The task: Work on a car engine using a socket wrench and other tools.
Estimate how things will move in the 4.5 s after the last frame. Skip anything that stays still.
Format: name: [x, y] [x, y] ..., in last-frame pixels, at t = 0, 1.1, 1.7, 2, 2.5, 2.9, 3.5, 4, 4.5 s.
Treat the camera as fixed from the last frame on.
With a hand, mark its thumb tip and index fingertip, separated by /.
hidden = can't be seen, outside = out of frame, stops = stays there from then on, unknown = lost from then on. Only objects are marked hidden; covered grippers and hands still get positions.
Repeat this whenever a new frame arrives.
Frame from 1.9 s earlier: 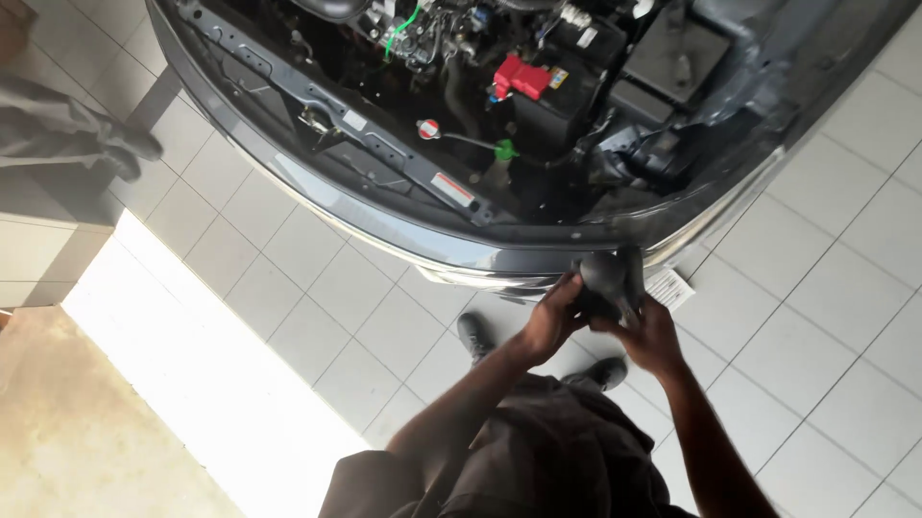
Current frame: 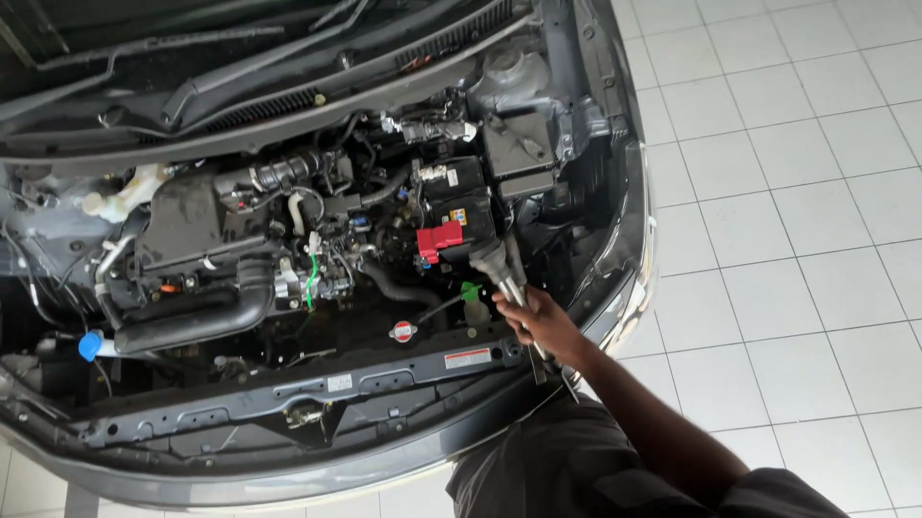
battery hydrometer with rubber bulb: [519, 309] [402, 379] [409, 431] [412, 435] [394, 448] stops
large dark-handled screwdriver: [524, 295] [555, 266] [557, 269] [548, 254] [493, 188] [484, 197] [500, 198] [505, 203] [509, 204]
left hand: [406, 503]/[411, 496] [413, 331]/[410, 326] [439, 382]/[417, 370] [441, 386]/[416, 379] [453, 352]/[410, 334] [481, 231]/[464, 207] [500, 216]/[494, 210] [504, 215]/[495, 206] [508, 228]/[498, 216]
right hand: [503, 308]/[497, 306] [541, 268]/[536, 268] [550, 275]/[548, 277] [542, 260]/[541, 259] [486, 196]/[494, 169] [474, 200]/[484, 168] [478, 205]/[485, 186] [501, 206]/[523, 197] [511, 215]/[517, 203]

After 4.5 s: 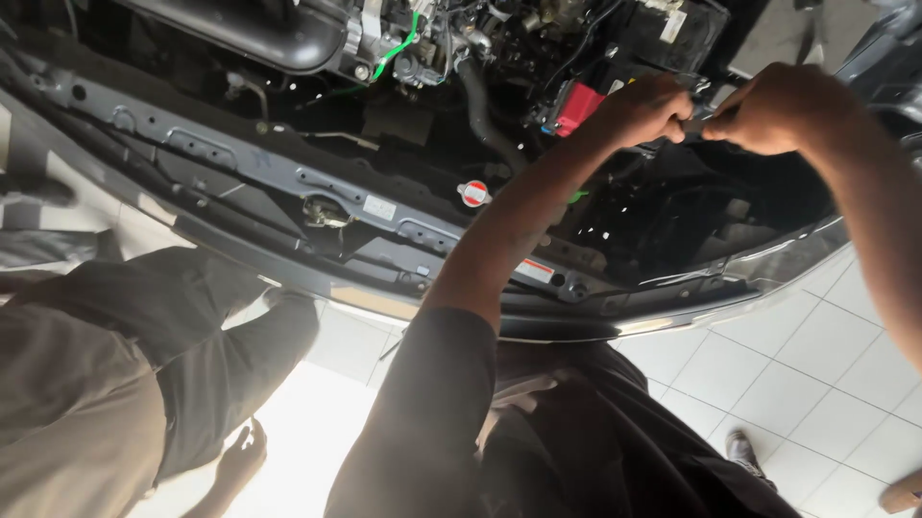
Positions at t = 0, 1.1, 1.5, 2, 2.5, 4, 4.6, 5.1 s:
large dark-handled screwdriver: [706, 118] [713, 110] [710, 113] [693, 109] [685, 103] [696, 110] [706, 95] [699, 106]
left hand: [673, 143]/[675, 119] [686, 130]/[679, 112] [683, 125]/[687, 103] [674, 132]/[684, 103] [669, 128]/[670, 103] [670, 132]/[675, 113] [685, 127]/[686, 107] [677, 133]/[685, 105]
right hand: [703, 140]/[716, 125] [714, 117]/[748, 107] [722, 126]/[732, 97] [728, 120]/[725, 113] [713, 117]/[724, 106] [716, 115]/[773, 93] [719, 94]/[747, 85] [702, 118]/[739, 119]

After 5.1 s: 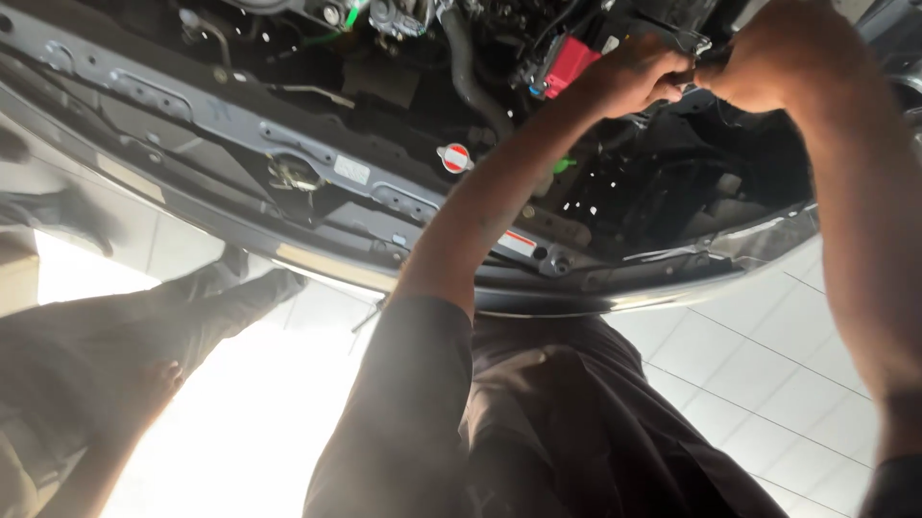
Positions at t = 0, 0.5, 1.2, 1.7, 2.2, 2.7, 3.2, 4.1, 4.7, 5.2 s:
large dark-handled screwdriver: [700, 73] [694, 69] [690, 75] [702, 59] [713, 44] [722, 51] [680, 61] [676, 63] [694, 64] [709, 49]
left hand: [676, 103]/[685, 73] [686, 90]/[676, 73] [669, 96]/[670, 71] [675, 88]/[674, 64] [675, 74]/[682, 48] [688, 69]/[680, 59] [674, 72]/[678, 50] [675, 72]/[671, 66] [691, 69]/[686, 51] [689, 77]/[683, 43]
right hand: [703, 86]/[742, 89] [735, 95]/[694, 58] [702, 102]/[718, 66] [728, 73]/[723, 31] [747, 59]/[742, 25] [718, 37]/outside [686, 34]/[731, 5] [713, 65]/[732, 45] [746, 70]/[752, 59] [749, 76]/[760, 57]

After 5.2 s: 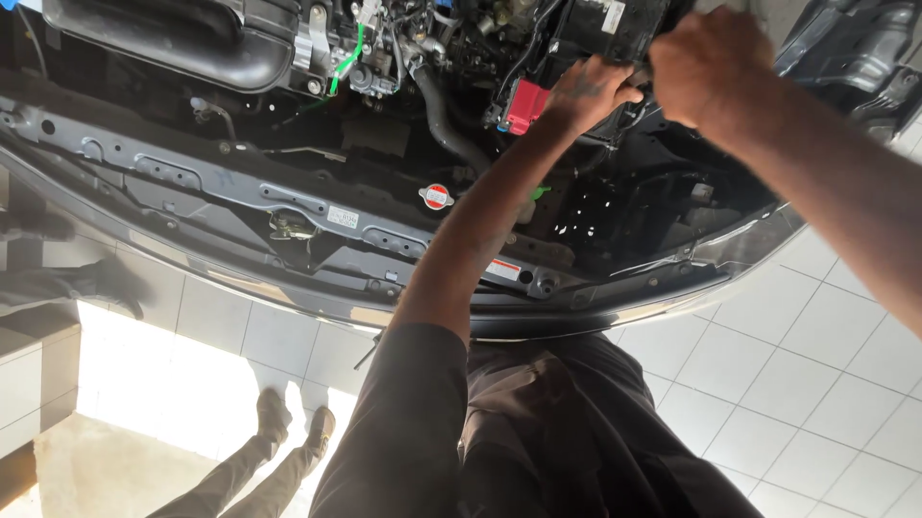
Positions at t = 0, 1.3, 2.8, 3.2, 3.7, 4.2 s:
large dark-handled screwdriver: [647, 73] [630, 80] [643, 48] stops
left hand: [639, 99]/[629, 69] [628, 101]/[620, 78] [629, 71]/[626, 54] [633, 78]/[628, 48] [633, 79]/[627, 55] [633, 77]/[625, 60]
right hand: [679, 94]/[687, 77] [659, 88]/[669, 77] [660, 56]/[656, 23] [648, 52]/[667, 24] [645, 58]/[673, 33] [661, 61]/[665, 39]

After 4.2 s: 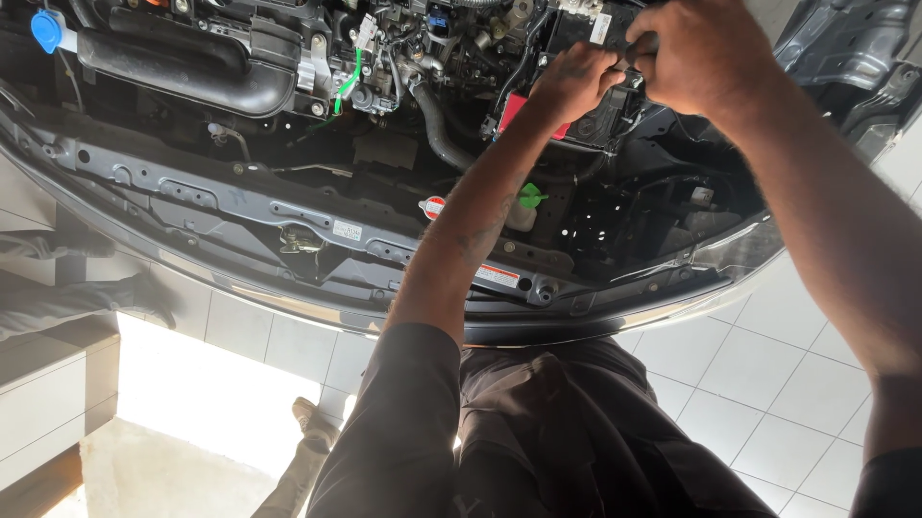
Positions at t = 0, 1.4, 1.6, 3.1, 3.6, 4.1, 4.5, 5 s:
large dark-handled screwdriver: [637, 52] [636, 61] [624, 54] [625, 68] [626, 69] [618, 62] [628, 72] [629, 70]

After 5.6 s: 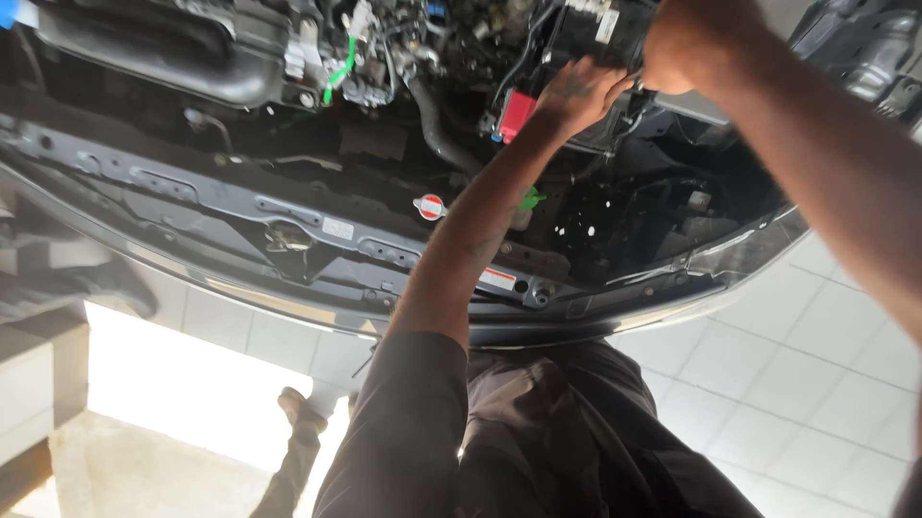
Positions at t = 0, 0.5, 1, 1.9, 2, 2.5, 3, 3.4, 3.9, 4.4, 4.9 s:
large dark-handled screwdriver: [641, 73] [642, 80] [643, 69] [633, 56] [636, 55] [640, 26] [658, 1] [652, 12] [651, 22] [651, 43] [640, 36]
left hand: [634, 76]/[623, 65] [633, 89]/[626, 65] [636, 88]/[629, 63] [623, 84]/[621, 57] [624, 85]/[618, 56] [626, 72]/[615, 46] [627, 54]/[626, 28] [626, 56]/[627, 32] [627, 63]/[632, 32] [652, 61]/[656, 20] [639, 70]/[644, 48]
right hand: [670, 58]/[684, 46] [678, 80]/[668, 69] [652, 80]/[681, 51] [637, 73]/[647, 34] [644, 79]/[640, 34] [654, 43]/[654, 4] [660, 0]/outside [655, 6]/outside [648, 18]/outside outside outside

